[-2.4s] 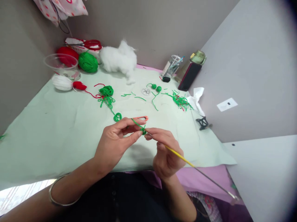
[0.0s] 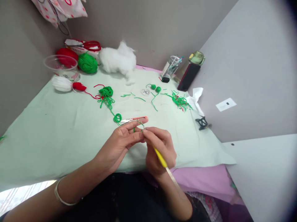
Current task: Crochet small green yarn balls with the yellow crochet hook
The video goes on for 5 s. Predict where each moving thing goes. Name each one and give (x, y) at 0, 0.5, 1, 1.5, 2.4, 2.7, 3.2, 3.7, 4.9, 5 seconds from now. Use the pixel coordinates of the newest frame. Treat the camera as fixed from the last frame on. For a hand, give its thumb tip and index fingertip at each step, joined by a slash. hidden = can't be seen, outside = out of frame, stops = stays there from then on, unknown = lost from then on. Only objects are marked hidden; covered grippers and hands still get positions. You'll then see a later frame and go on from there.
yellow-handled crochet hook: (161, 158) (175, 137) (176, 131) (161, 171) (178, 137) (172, 140) (175, 133) (180, 139) (180, 134) (183, 139)
right hand: (145, 138)/(143, 132) (157, 132)/(151, 129) (167, 130)/(158, 130) (147, 144)/(140, 139) (161, 132)/(155, 130) (155, 134)/(149, 132) (162, 130)/(155, 130) (159, 132)/(153, 128) (166, 132)/(158, 131) (166, 135)/(158, 132)

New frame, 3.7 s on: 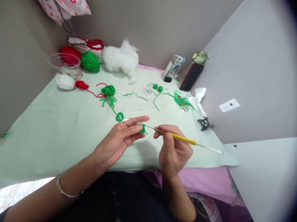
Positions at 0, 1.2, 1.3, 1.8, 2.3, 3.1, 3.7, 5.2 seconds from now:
yellow-handled crochet hook: (182, 139) (182, 134) (185, 138) (177, 157) (181, 146) (176, 156) (178, 132) (168, 148)
small green crochet piece: (142, 129) (145, 134) (145, 134) (144, 133) (143, 133) (142, 132) (143, 133) (145, 136)
right hand: (161, 132)/(155, 127) (168, 132)/(160, 130) (168, 135)/(160, 132) (157, 144)/(150, 138) (160, 138)/(153, 133) (157, 142)/(150, 136) (168, 129)/(160, 129) (153, 136)/(149, 131)

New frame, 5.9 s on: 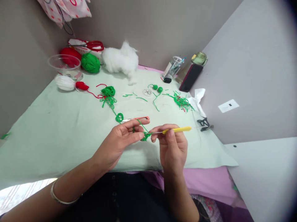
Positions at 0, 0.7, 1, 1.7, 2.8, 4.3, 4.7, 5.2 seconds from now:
yellow-handled crochet hook: (177, 130) (174, 158) (153, 162) (181, 143) (160, 161) (152, 107) (134, 110) (129, 123)
small green crochet piece: (146, 136) (145, 135) (145, 133) (140, 132) (145, 134) (131, 110) (121, 101) (130, 105)
left hand: (147, 133)/(151, 124) (147, 133)/(148, 120) (145, 131)/(149, 119) (145, 129)/(150, 120) (148, 133)/(148, 118) (136, 104)/(133, 108) (127, 95)/(124, 99) (133, 110)/(129, 108)
right hand: (169, 129)/(161, 130) (158, 145)/(149, 139) (148, 142)/(141, 137) (160, 135)/(154, 131) (148, 141)/(141, 134) (135, 113)/(137, 123) (133, 100)/(136, 106) (131, 100)/(138, 106)

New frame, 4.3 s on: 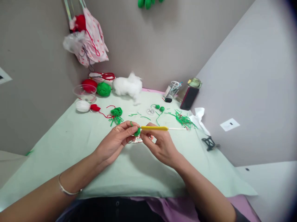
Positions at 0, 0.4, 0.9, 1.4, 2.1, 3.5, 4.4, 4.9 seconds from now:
yellow-handled crochet hook: (155, 128) (139, 131) (135, 142) (135, 139) (131, 144) (130, 145) stops
small green crochet piece: (137, 132) (129, 123) (136, 125) (134, 127) (134, 128) (132, 128) (131, 129) (133, 128)
left hand: (141, 127)/(138, 129) (134, 118)/(131, 121) (138, 130)/(134, 128) (137, 127)/(134, 126) (138, 126)/(137, 128) (136, 126)/(134, 126) (135, 123)/(134, 128) (136, 127)/(133, 127)
right hand: (141, 134)/(142, 143) (139, 121)/(141, 127) (137, 121)/(142, 126) (140, 118)/(142, 123) (137, 124)/(137, 127) (140, 123)/(137, 122) (134, 129)/(132, 132) (138, 126)/(136, 128)

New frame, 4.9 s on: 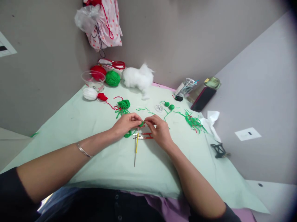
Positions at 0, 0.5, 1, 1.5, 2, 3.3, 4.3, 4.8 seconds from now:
yellow-handled crochet hook: (137, 142) (137, 143) (137, 142) (139, 142) (140, 140) (136, 149) (138, 140) (138, 140)
right hand: (147, 121)/(144, 123) (145, 122)/(142, 124) (151, 117)/(151, 120) (148, 121)/(147, 123) (145, 125)/(142, 127) (143, 124)/(144, 126) (146, 122)/(142, 122) (144, 123)/(142, 122)

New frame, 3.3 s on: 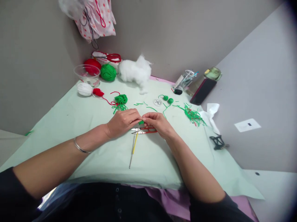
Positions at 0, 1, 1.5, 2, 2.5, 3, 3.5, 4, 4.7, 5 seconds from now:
yellow-handled crochet hook: (135, 144) (137, 135) (136, 135) (133, 135) (132, 133) (132, 135) (132, 139) (130, 137) (130, 135) (132, 133)
small green crochet piece: (141, 122) (141, 117) (142, 117) (142, 116) (140, 117) (140, 116) (142, 120) (141, 119) (140, 117) (141, 117)
left hand: (141, 119)/(140, 123) (144, 117)/(141, 119) (142, 112)/(142, 117) (144, 119)/(139, 116) (144, 113)/(143, 118) (145, 116)/(139, 115) (143, 120)/(142, 120) (140, 117)/(140, 119) (141, 117)/(139, 118) (143, 117)/(141, 119)
right hand: (141, 119)/(142, 120) (143, 117)/(140, 117) (142, 117)/(140, 117) (144, 113)/(145, 115) (141, 118)/(139, 120) (144, 116)/(139, 117) (143, 115)/(142, 118) (141, 115)/(142, 118) (142, 117)/(141, 116) (143, 117)/(143, 117)

